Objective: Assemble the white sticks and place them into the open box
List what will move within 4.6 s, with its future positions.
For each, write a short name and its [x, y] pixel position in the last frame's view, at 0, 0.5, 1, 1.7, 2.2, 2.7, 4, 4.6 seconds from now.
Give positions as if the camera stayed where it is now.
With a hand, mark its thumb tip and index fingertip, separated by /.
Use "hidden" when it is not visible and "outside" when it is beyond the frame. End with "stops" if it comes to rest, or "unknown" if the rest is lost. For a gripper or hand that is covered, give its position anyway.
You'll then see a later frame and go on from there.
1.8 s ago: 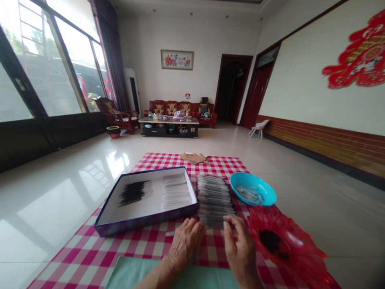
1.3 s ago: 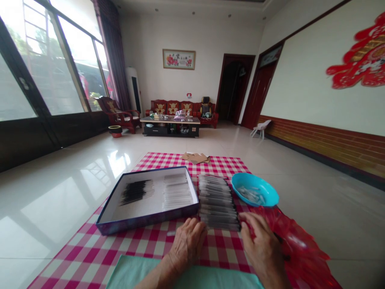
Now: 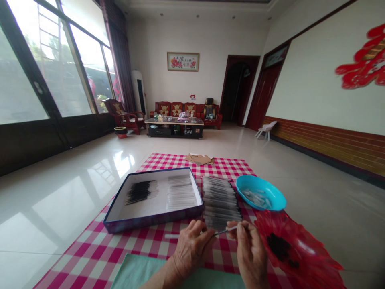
translucent white pen barrel: [186, 235] [175, 231] [120, 197] [119, 194] [161, 210] hidden [201, 229] [196, 223]
thin black ink refill: [224, 231] [215, 224] [145, 195] hidden hidden hidden hidden hidden
left hand: [213, 237]/[215, 235] [205, 227]/[204, 234] [144, 196]/[144, 199] [140, 196]/[139, 201] [186, 215]/[189, 218] unknown
right hand: [240, 226]/[239, 225] [229, 228]/[228, 223] [222, 230]/[217, 226] [222, 230]/[216, 228] [223, 231]/[217, 229] [223, 232]/[217, 225] [218, 226]/[217, 227] [223, 227]/[220, 226]

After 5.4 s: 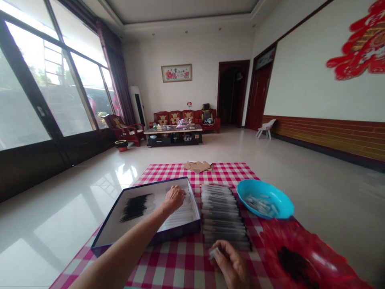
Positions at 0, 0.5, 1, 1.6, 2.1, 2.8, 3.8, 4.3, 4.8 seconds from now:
translucent white pen barrel: hidden hidden hidden hidden [221, 248] [213, 256] [192, 257] stops
small clear pen cap: [213, 254] [213, 253] [219, 248] [258, 199] hidden hidden hidden hidden hidden
left hand: [183, 196]/[185, 195] [185, 192]/[187, 188] [197, 243]/[204, 237] [196, 241]/[204, 237] [197, 240]/[204, 237] [211, 261]/[214, 257] [207, 256]/[211, 257] [207, 257]/[209, 260] [209, 257]/[209, 260]
right hand: [215, 249]/[213, 252] [216, 250]/[213, 252] [218, 249]/[214, 240] [256, 197]/[253, 195] [226, 256]/[216, 250] [222, 260]/[215, 250] [217, 248]/[216, 253] stops

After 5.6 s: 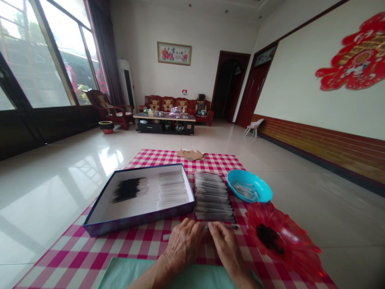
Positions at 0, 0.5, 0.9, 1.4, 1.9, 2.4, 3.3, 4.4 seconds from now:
translucent white pen barrel: [185, 233] [186, 233] [183, 233] [185, 232] [190, 235] [189, 234] [173, 234] [133, 190]
thin black ink refill: hidden hidden hidden hidden hidden hidden [211, 229] [150, 184]
left hand: [202, 232]/[201, 235] [200, 231]/[200, 235] [198, 230]/[200, 233] [200, 231]/[202, 231] [201, 235]/[209, 226] [202, 237]/[210, 227] [204, 233]/[201, 238] [158, 188]/[163, 187]
right hand: [211, 224]/[207, 227] [209, 227]/[206, 224] [236, 221]/[233, 215] [254, 220]/[250, 215] [213, 231]/[207, 231] [209, 232]/[208, 234] [224, 225]/[220, 223] [211, 229]/[204, 226]

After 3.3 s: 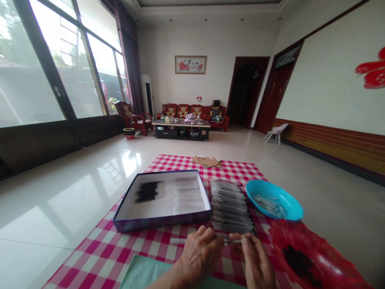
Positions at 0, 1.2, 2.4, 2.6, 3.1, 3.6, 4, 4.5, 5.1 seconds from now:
translucent white pen barrel: [189, 241] [154, 192] [210, 240] [210, 240] [216, 242] [219, 243] [221, 243] stops
thin black ink refill: [229, 241] [168, 188] hidden hidden hidden hidden hidden hidden hidden
small clear pen cap: hidden hidden hidden hidden [224, 241] [227, 239] [229, 239] stops
left hand: [221, 245]/[218, 250] [175, 193]/[180, 192] [222, 248]/[226, 254] [216, 245]/[223, 247] [219, 246]/[218, 252] [223, 244]/[222, 251] [224, 245]/[227, 251] [228, 244]/[222, 255] [225, 246]/[222, 254]
right hand: [243, 238]/[239, 236] [229, 241]/[221, 237] [232, 237]/[228, 238] [231, 236]/[229, 242] [230, 238]/[228, 245] [233, 234]/[226, 239] [231, 238]/[226, 237] stops

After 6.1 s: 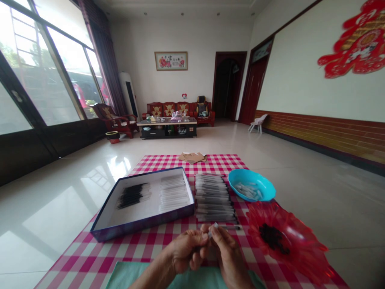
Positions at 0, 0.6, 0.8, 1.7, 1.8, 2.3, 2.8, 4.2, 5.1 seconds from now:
translucent white pen barrel: [207, 236] [208, 235] [209, 237] [195, 228] [197, 227] [195, 235] [198, 234] hidden hidden
translucent white pen with black end: [224, 227] [224, 227] [224, 227] [224, 227] [224, 227] [224, 227] hidden [218, 224] [209, 221]
small clear pen cap: [213, 229] [214, 231] [214, 232] [210, 226] [214, 219] [239, 184] hidden hidden hidden
left hand: [209, 234]/[206, 247] [213, 237]/[215, 235] [214, 234]/[211, 249] [198, 224]/[202, 230] [198, 225]/[202, 229] [199, 226]/[203, 231] [199, 233]/[205, 232] [188, 193]/[192, 191] [192, 225]/[197, 215]
right hand: [214, 228]/[206, 228] [215, 226]/[209, 224] [217, 225]/[208, 226] [211, 227]/[205, 225] [214, 220]/[209, 216] [241, 185]/[239, 181] [210, 228]/[207, 222] [219, 227]/[212, 219] [214, 226]/[210, 220]

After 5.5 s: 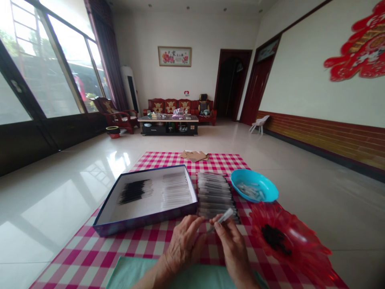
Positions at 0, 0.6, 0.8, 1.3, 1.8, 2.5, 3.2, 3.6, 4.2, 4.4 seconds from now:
translucent white pen with black end: [220, 221] [208, 222] [203, 219] [190, 215] [186, 224] [187, 233] stops
left hand: [203, 236]/[208, 219] [197, 228]/[203, 225] [200, 226]/[203, 224] [193, 215]/[195, 213] [203, 234]/[210, 226] [202, 230]/[204, 233] stops
right hand: [217, 223]/[215, 217] [220, 219]/[217, 216] [220, 219]/[213, 214] [206, 229]/[203, 226] [211, 225]/[209, 231] [210, 224]/[208, 224] [211, 223]/[208, 221] [210, 224]/[207, 219] [211, 222]/[208, 220] [209, 225]/[206, 222]

